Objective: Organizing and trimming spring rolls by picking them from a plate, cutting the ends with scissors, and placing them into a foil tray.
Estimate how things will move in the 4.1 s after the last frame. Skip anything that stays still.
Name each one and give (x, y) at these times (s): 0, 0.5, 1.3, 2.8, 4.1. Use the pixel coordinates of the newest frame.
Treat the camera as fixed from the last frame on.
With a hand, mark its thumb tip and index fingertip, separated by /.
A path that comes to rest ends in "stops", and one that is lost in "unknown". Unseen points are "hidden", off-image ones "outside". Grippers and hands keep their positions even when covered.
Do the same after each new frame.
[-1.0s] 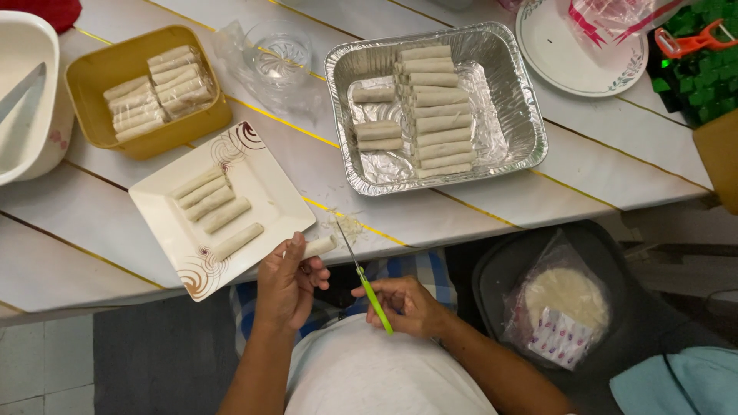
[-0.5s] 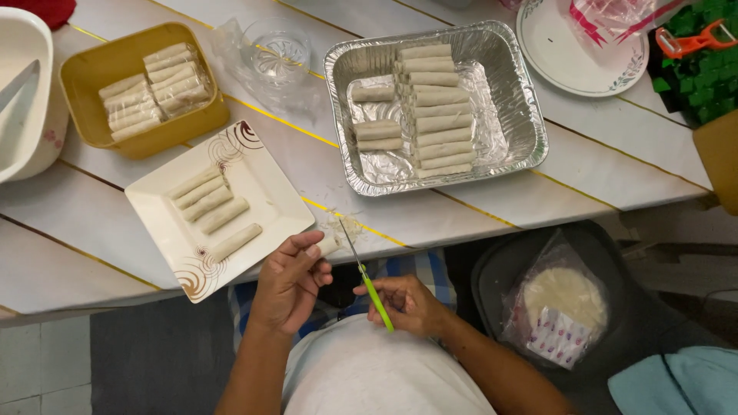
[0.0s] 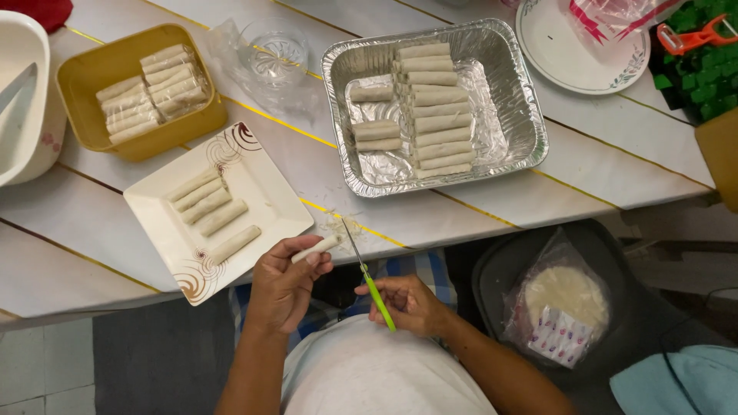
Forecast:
spring roll: (315, 249) (315, 248) (319, 249) (313, 249) (220, 223)
left hand: (315, 255)/(316, 241) (317, 253)/(308, 246) (321, 255)/(313, 246) (314, 254)/(312, 243) (224, 226)/(216, 220)

